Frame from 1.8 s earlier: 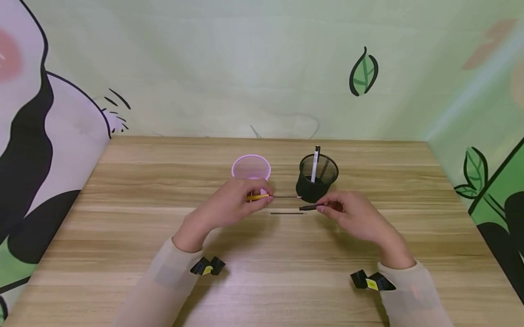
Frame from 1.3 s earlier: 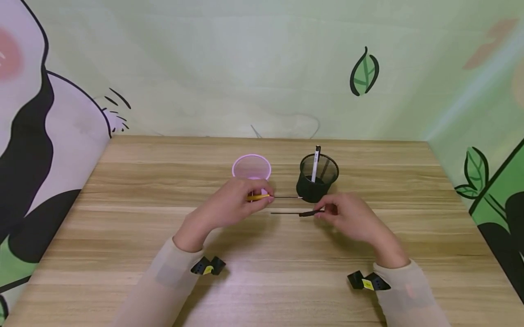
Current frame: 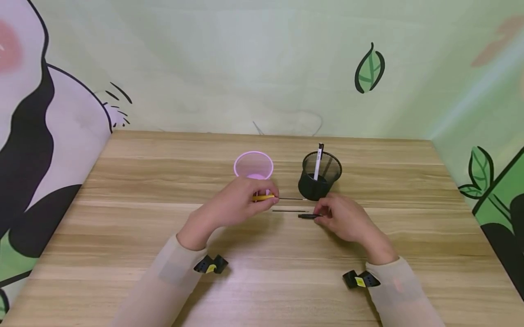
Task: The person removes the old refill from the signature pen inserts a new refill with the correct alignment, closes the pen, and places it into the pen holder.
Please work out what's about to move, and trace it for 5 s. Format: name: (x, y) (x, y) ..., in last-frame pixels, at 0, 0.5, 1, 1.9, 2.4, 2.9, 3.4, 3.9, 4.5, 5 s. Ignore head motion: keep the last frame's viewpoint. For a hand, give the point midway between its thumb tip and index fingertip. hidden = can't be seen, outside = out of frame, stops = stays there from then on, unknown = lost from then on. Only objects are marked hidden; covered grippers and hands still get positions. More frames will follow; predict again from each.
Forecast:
right hand: (308, 214) (308, 214) (308, 214) (307, 208) (305, 206) (302, 204) (300, 199) (299, 202) (301, 203) (305, 201)

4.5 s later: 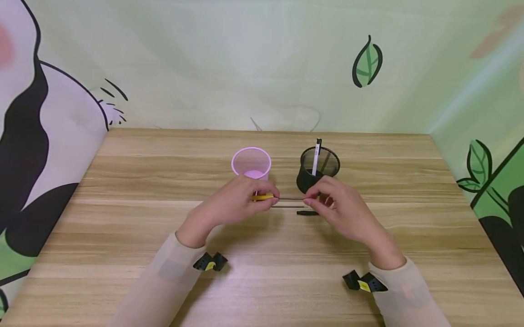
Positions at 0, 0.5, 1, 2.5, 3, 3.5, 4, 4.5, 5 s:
yellow pen barrel: (262, 197) (259, 196) (258, 195) (252, 191) stops
thin pen refill: (287, 199) (291, 196) (293, 196) (297, 193) (296, 198) (295, 203) (293, 212) (291, 215) (291, 220)
left hand: (273, 199) (272, 197) (270, 196) (264, 193) stops
right hand: (299, 199) (303, 198) (307, 196) (313, 194) unknown

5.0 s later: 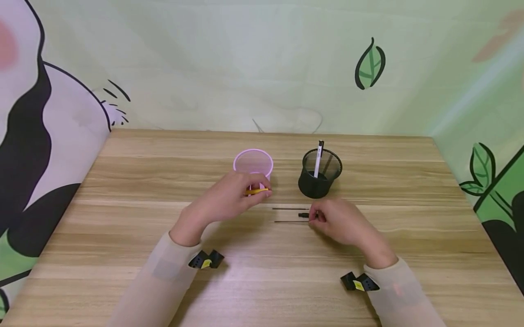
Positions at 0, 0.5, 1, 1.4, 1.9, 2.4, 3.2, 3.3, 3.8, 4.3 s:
right hand: (304, 218) (303, 220) (303, 220) (303, 219) (303, 208) (300, 205) stops

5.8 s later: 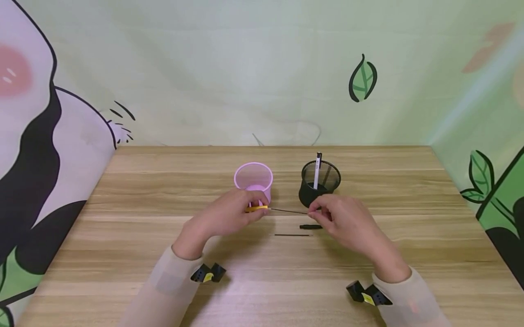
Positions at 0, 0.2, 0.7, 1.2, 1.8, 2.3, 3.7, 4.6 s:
yellow pen barrel: (256, 208) (258, 209) (263, 214) stops
left hand: (265, 209) (266, 209) (272, 214) stops
right hand: (303, 211) (301, 211) (294, 213) (294, 213) (293, 213) (292, 213) (309, 221) (309, 222)

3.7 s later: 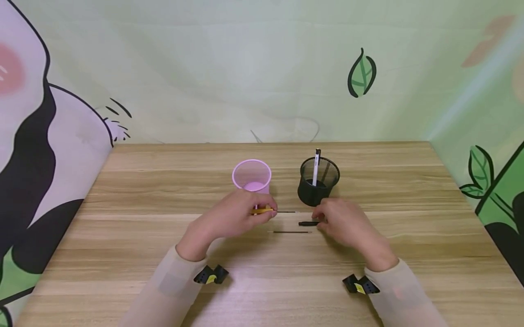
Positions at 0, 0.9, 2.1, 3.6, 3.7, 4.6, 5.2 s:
black pen grip section: (310, 223) (310, 223) (310, 213) (303, 210) (303, 210) (294, 212) (293, 211)
right hand: (308, 218) (308, 219) (310, 211) (303, 208) (302, 208) (293, 209) (292, 208)

